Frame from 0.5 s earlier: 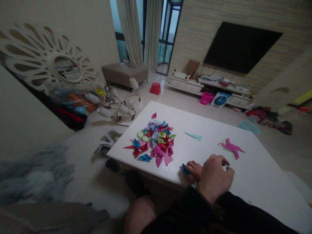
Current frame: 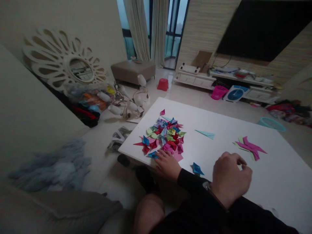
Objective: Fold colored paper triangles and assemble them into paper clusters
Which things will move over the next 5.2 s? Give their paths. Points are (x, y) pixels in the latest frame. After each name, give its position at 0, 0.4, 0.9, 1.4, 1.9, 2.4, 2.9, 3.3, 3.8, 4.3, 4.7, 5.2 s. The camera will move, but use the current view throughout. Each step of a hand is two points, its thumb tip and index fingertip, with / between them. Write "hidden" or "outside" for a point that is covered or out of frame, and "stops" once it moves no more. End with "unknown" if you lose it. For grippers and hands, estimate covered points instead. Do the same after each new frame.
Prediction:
blue paper crane: (153, 155) (189, 161) (244, 163) (249, 167) (251, 170) (252, 170) (256, 168) (264, 168) (269, 170) (272, 171) (275, 172) (276, 172)
left hand: (247, 169)/(248, 167) (245, 160)/(248, 159) (237, 161)/(233, 155) (244, 166)/(244, 157) (244, 168)/(245, 159) (239, 166)/(242, 159) (243, 165)/(243, 159) (260, 170)/(245, 163) (270, 173)/(248, 169) (266, 173)/(249, 166) (269, 173)/(251, 166) (265, 172)/(249, 165)
right hand: (157, 167)/(156, 162) (195, 165)/(192, 163) (248, 165)/(249, 164) (260, 168)/(258, 167) (252, 168)/(251, 168) (256, 170)/(257, 169) (250, 169)/(249, 169) (257, 168)/(254, 170) stops

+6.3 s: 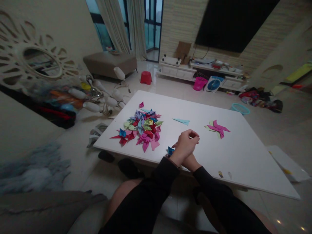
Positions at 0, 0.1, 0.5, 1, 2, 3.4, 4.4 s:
pink paper crane: (145, 140) (145, 140) (145, 141) (166, 142) (204, 137) (201, 140) (204, 140)
left hand: (199, 138)/(199, 137) (199, 138)/(199, 137) (196, 134)/(195, 133) (184, 124)/(185, 124) (211, 138)/(206, 137) (206, 139)/(206, 140) (207, 140)/(206, 138)

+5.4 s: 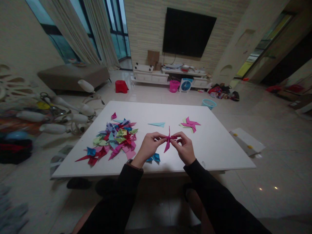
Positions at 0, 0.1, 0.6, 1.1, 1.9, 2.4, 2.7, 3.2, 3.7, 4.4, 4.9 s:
pink paper crane: (168, 140) (168, 140) (164, 133) (167, 136) (167, 136) (167, 137) (170, 138) (204, 141) (213, 150) stops
left hand: (168, 139)/(168, 139) (167, 139)/(168, 138) (164, 132)/(164, 131) (171, 139)/(170, 136) (168, 137)/(167, 136) (168, 137)/(167, 136) (165, 138)/(166, 136) (167, 141)/(170, 140) (176, 147)/(178, 135) (171, 169)/(186, 147) (170, 167)/(170, 172)
right hand: (171, 139)/(172, 138) (171, 139)/(173, 134) (173, 137)/(176, 133) (173, 136)/(172, 139) (172, 136)/(172, 138) (172, 137)/(172, 139) (176, 139)/(176, 141) (206, 141)/(206, 143) (217, 148)/(219, 147) (183, 135)/(186, 131) (170, 138)/(173, 136)

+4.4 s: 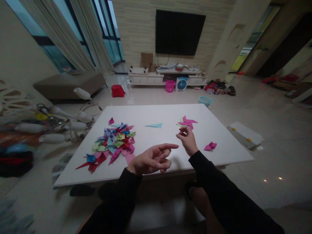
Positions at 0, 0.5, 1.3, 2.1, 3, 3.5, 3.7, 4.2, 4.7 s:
pink paper crane: (115, 155) (115, 155) (115, 155) (115, 156) (169, 133) (167, 135) (160, 137) (163, 139) (168, 141)
left hand: (163, 168)/(177, 146) (161, 167)/(162, 171) (175, 174)/(181, 176) (173, 153)/(181, 155) (181, 165)/(183, 169) (167, 145)/(165, 148) (160, 142)/(160, 142) (159, 141)/(160, 140) (164, 143)/(167, 141)
right hand: (177, 135)/(181, 130) (165, 139)/(168, 136) (133, 172)/(128, 166) (108, 173)/(106, 161) (171, 130)/(171, 131) (170, 132)/(169, 134) (163, 133)/(162, 135) (169, 140)/(169, 138) (172, 145)/(171, 140)

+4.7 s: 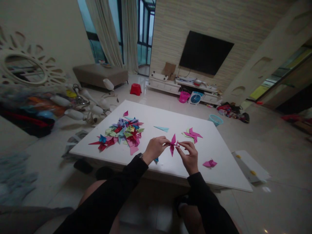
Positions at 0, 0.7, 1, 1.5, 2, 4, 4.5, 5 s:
pink paper crane: (173, 144) (167, 138) (168, 142) (181, 145) (205, 158) (207, 159) stops
left hand: (170, 145)/(173, 144) (164, 138)/(165, 138) (165, 142)/(165, 141) (169, 147)/(171, 142) (165, 147)/(168, 146) unknown
right hand: (178, 147)/(178, 144) (170, 140)/(169, 136) (172, 143)/(170, 142) (185, 147)/(183, 148) (208, 157)/(208, 158) (165, 156)/(164, 154) (179, 138)/(177, 138) (171, 139)/(170, 136)

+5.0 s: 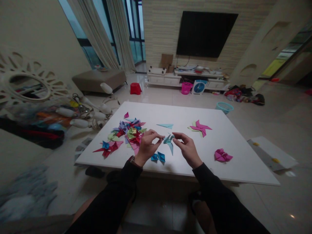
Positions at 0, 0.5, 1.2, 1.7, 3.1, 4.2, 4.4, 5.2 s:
light teal paper crane: (169, 141) (168, 142) (166, 143) (165, 142) (164, 143) (169, 140) (169, 141) (164, 153)
left hand: (162, 139)/(163, 139) (163, 138)/(165, 137) (164, 143)/(165, 143) (163, 143)/(164, 143) (163, 142)/(163, 143) (164, 144)/(165, 143) (164, 143)/(164, 144) (159, 149)/(164, 142)
right hand: (173, 138)/(172, 134) (174, 138)/(173, 139) (170, 142)/(170, 144) (171, 141)/(171, 144) (167, 144)/(167, 147) (171, 141)/(173, 143) (171, 141)/(173, 141) (168, 153)/(167, 154)

